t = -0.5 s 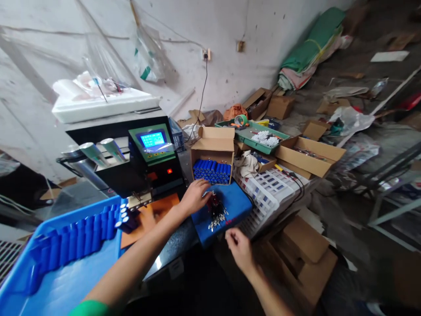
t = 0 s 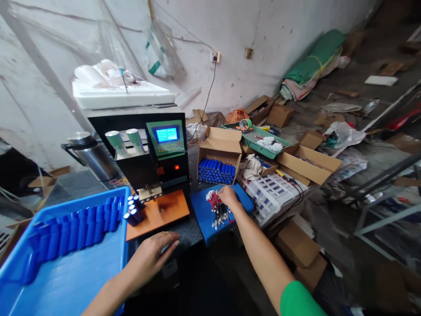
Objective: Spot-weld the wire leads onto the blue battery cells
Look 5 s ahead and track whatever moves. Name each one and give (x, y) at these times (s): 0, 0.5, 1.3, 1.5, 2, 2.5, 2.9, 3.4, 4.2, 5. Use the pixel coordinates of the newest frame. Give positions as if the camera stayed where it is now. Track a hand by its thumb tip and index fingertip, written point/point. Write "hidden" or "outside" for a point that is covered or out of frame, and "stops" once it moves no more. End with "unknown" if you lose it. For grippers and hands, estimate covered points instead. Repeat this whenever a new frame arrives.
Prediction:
blue battery cell: (131, 219) (131, 219) (131, 219) (131, 219) (130, 231) (133, 237) (160, 215) (158, 212) stops
red and black wire lead: (218, 194) (207, 202) (174, 227) (162, 237) (170, 234) (176, 230) (175, 215) (162, 207) stops
left hand: (177, 243)/(184, 239) (173, 239)/(178, 234) (170, 235)/(171, 241) (165, 239)/(165, 245) (130, 236)/(122, 232) (139, 238)/(141, 234) (161, 218)/(163, 215) (160, 216)/(161, 211) stops

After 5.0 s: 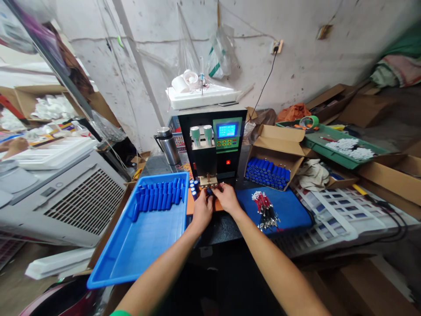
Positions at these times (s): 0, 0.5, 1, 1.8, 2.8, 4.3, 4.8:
red and black wire lead: (213, 189) (213, 188) (217, 191) (219, 196) (220, 194) (214, 189) (214, 189)
left hand: (211, 195)/(213, 190) (212, 195)/(213, 190) (212, 195)/(213, 193) (215, 203)/(215, 204) (217, 204)/(219, 193) (211, 195)/(211, 194) (211, 195)/(211, 195)
right hand: (212, 187)/(211, 188) (214, 189)/(213, 189) (220, 191)/(220, 197) (222, 190)/(224, 197) (223, 191)/(224, 194) (214, 187)/(214, 191) unknown

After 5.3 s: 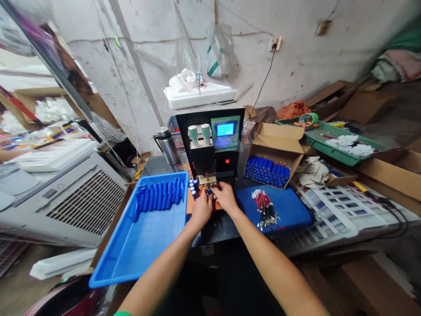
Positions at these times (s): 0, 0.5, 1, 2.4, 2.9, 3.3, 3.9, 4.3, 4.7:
blue battery cell: (210, 192) (210, 192) (210, 192) (214, 194) (279, 163) (274, 164) hidden hidden hidden
red and black wire lead: hidden hidden hidden hidden hidden hidden (261, 186) (263, 183) (277, 174)
left hand: (210, 194)/(210, 193) (210, 194)/(210, 194) (210, 194)/(211, 194) (213, 198)/(214, 191) (216, 195)/(216, 193) (217, 196)/(217, 196) stops
right hand: (211, 185)/(213, 190) (211, 185)/(213, 191) (211, 186)/(213, 191) (214, 196)/(213, 192) (270, 165)/(270, 160) (273, 164)/(271, 158) (261, 184)/(263, 186) (264, 180)/(264, 184) (279, 163)/(279, 169)

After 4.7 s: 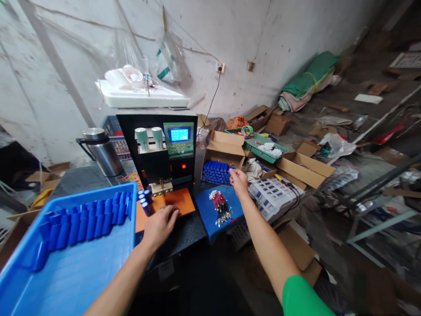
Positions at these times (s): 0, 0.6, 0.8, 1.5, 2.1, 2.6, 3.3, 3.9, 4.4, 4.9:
blue battery cell: hidden (146, 213) (146, 213) (146, 214) (154, 219) (164, 208) (165, 207) stops
red and black wire lead: (229, 178) (185, 203) (184, 206) (190, 205) (196, 203) (183, 201) (170, 200) (170, 201) (170, 202) (174, 202)
left hand: (177, 210)/(178, 210) (183, 212)/(183, 212) (182, 210)/(181, 213) (154, 218)/(142, 223) (160, 218)/(157, 226) (170, 208)/(167, 213) (169, 208)/(166, 213) (169, 209)/(167, 212) (169, 208)/(166, 213) (167, 211)/(166, 210)
right hand: (229, 169)/(230, 174) (189, 192)/(189, 197) (187, 197)/(186, 201) (190, 207)/(190, 212) (193, 206)/(194, 210) (183, 197)/(183, 201) (170, 199)/(167, 200) (171, 199)/(168, 201) (172, 200)/(171, 202) (175, 202)/(178, 208)

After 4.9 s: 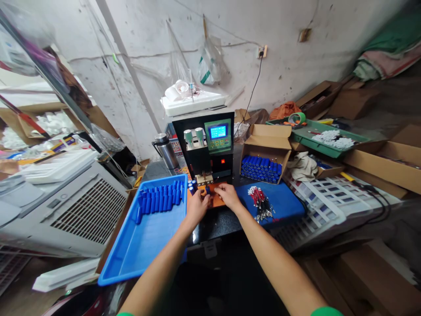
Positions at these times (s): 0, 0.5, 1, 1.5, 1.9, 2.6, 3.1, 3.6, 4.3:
blue battery cell: (208, 190) (208, 191) (208, 191) (208, 191) (211, 199) (206, 191) stops
red and black wire lead: (214, 188) (216, 192) (212, 197) (215, 193) (218, 192) (218, 188) (213, 187) (210, 187) (210, 187)
left hand: (209, 195)/(208, 194) (214, 201)/(211, 207) (212, 200)/(212, 203) (213, 202)/(215, 193) (211, 204)/(215, 195) (212, 192)/(211, 192) (210, 193)/(211, 193) (210, 192)/(211, 188) (210, 192)/(211, 188)
right hand: (215, 188)/(217, 194) (217, 185)/(219, 189) (212, 197)/(212, 199) (218, 190)/(219, 193) (220, 188)/(221, 191) (220, 185)/(221, 189) (214, 184)/(215, 189) (211, 185)/(211, 188) (209, 186)/(210, 189)

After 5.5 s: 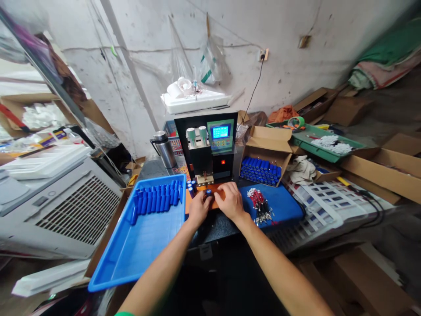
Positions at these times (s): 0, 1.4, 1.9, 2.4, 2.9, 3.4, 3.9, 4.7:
blue battery cell: (209, 193) (271, 161) hidden hidden hidden hidden hidden hidden
red and black wire lead: hidden hidden (259, 186) (261, 183) (267, 171) (225, 188) (216, 194) (218, 195)
left hand: (211, 195)/(212, 194) (215, 194)/(215, 191) (216, 194)/(216, 192) (216, 194)/(217, 192) (217, 194)/(217, 191) (223, 202)/(222, 198) (216, 196)/(217, 199) (195, 191)/(190, 193)
right hand: (217, 192)/(217, 190) (271, 164)/(267, 157) (261, 184)/(260, 187) (260, 177)/(261, 181) (267, 162)/(267, 165) (226, 179)/(227, 183) (218, 193)/(219, 194) (220, 193)/(220, 196)

